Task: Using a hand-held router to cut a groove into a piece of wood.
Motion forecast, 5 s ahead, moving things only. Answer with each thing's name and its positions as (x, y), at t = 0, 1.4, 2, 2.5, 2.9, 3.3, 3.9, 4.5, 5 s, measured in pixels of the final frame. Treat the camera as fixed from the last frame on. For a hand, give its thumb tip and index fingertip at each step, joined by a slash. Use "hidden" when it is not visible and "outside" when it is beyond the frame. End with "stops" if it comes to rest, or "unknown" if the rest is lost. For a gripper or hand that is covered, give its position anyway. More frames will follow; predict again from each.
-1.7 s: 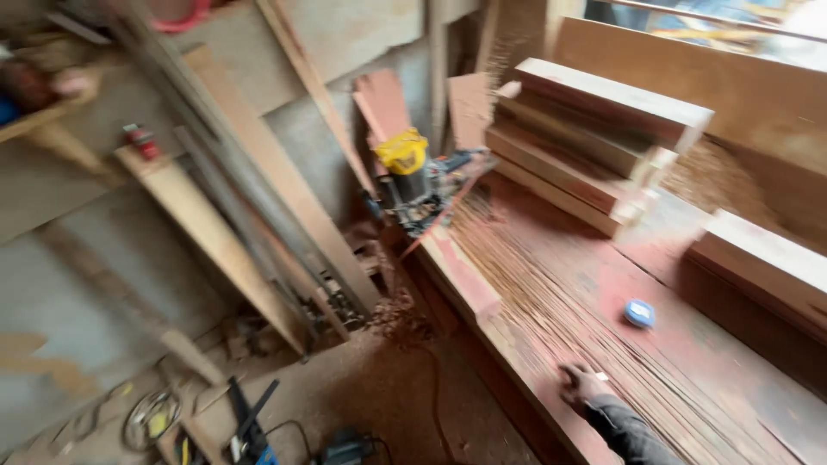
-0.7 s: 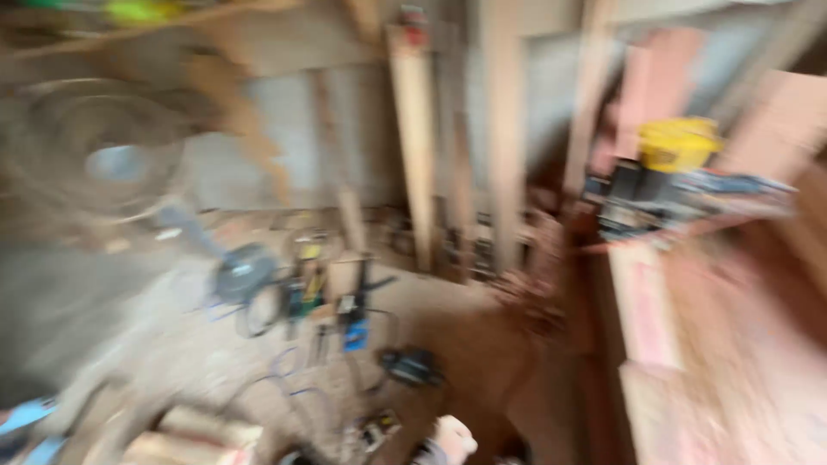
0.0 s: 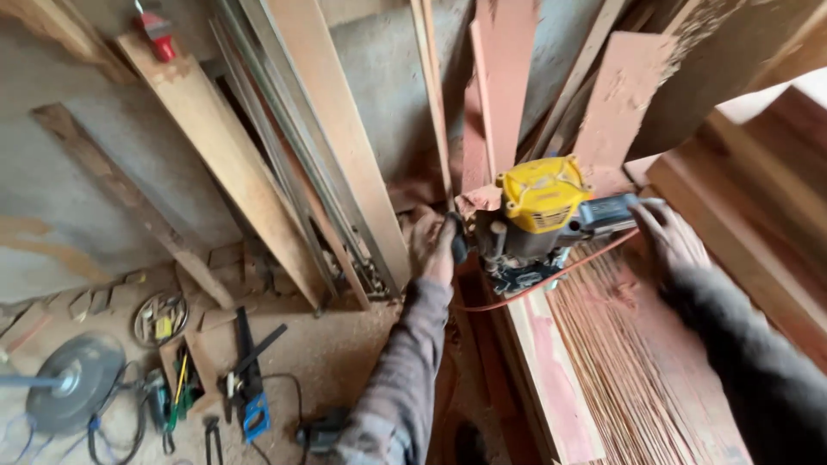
yellow and grey plunge router: (534, 230) (485, 276) (485, 291) (487, 294) (521, 241) (519, 229) (532, 225) (542, 224) (541, 221)
left hand: (447, 230)/(441, 223) (449, 205)/(443, 209) (457, 209)/(450, 212) (458, 211)/(450, 214) (446, 215)/(440, 215) (430, 208)/(429, 211) (431, 213)/(436, 216) stops

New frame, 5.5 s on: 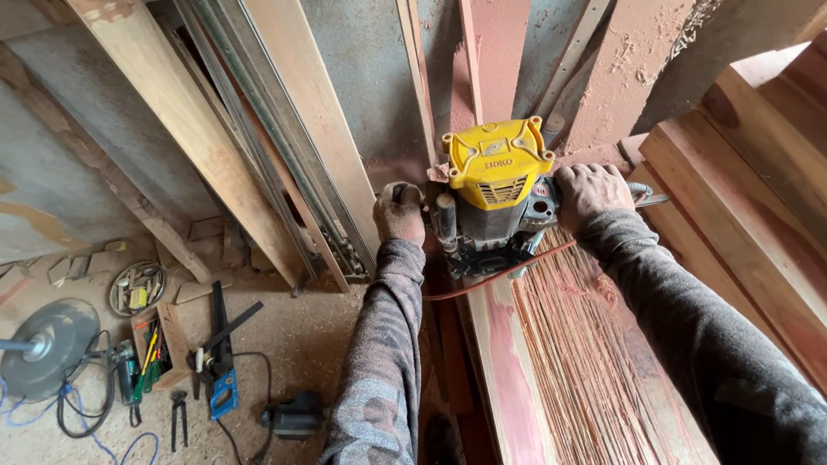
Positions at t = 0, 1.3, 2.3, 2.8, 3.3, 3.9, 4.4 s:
yellow and grey plunge router: (494, 205) (482, 202) (493, 199) (492, 196) (491, 192) (490, 187) (489, 186)
left hand: (409, 189)/(412, 192) (403, 186)/(408, 186) (409, 182)/(410, 185) (408, 180)/(411, 183) (407, 179)/(411, 182) (406, 175)/(409, 177) (406, 172)/(410, 173)
right hand: (562, 201)/(562, 187) (562, 193)/(559, 182) (563, 193)/(561, 181) (563, 189)/(562, 175) (561, 190)/(558, 172) (559, 187)/(559, 169) (561, 186)/(559, 166)

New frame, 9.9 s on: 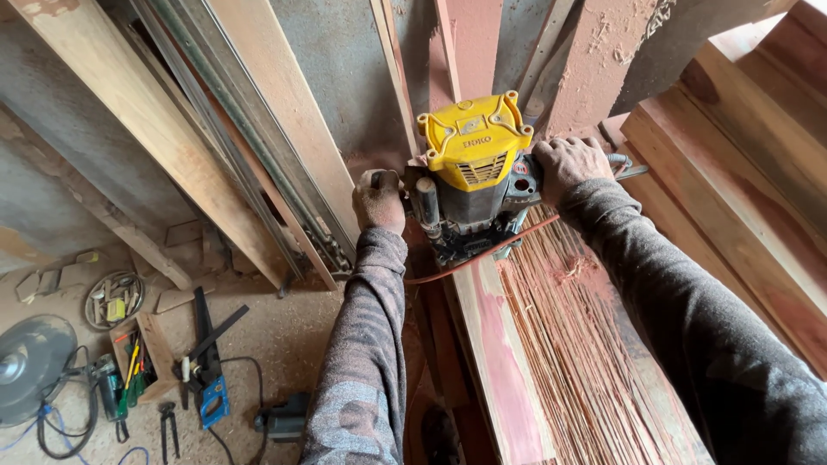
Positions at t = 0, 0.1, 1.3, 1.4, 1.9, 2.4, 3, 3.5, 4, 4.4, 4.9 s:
yellow and grey plunge router: (474, 187) (474, 189) (476, 204) (474, 200) (476, 197) (471, 186) (471, 184) stops

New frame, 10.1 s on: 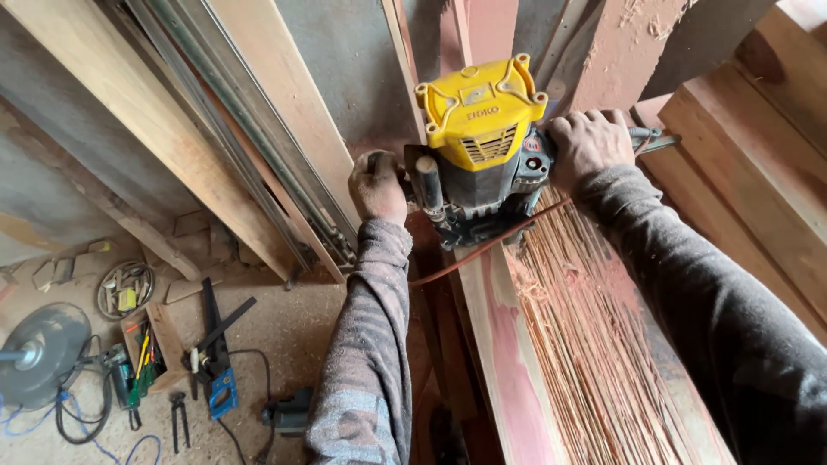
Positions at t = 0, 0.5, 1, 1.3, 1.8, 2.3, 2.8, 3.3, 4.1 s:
yellow and grey plunge router: (478, 164) (478, 159) (476, 164) (481, 164) (482, 180) (484, 195) (486, 205) (487, 211) (472, 168)
left hand: (386, 155)/(395, 158) (386, 152)/(394, 153) (388, 153)/(395, 153) (393, 154)/(399, 155) (392, 169)/(399, 173) (392, 180)/(401, 187) (392, 190)/(401, 191) (391, 197)/(399, 197) (384, 156)/(389, 159)
right hand: (555, 152)/(554, 135) (558, 153)/(555, 133) (556, 153)/(555, 135) (560, 160)/(560, 138) (563, 174)/(560, 153) (568, 190)/(566, 166) (568, 201)/(568, 173) (570, 208)/(569, 182) (553, 164)/(553, 144)

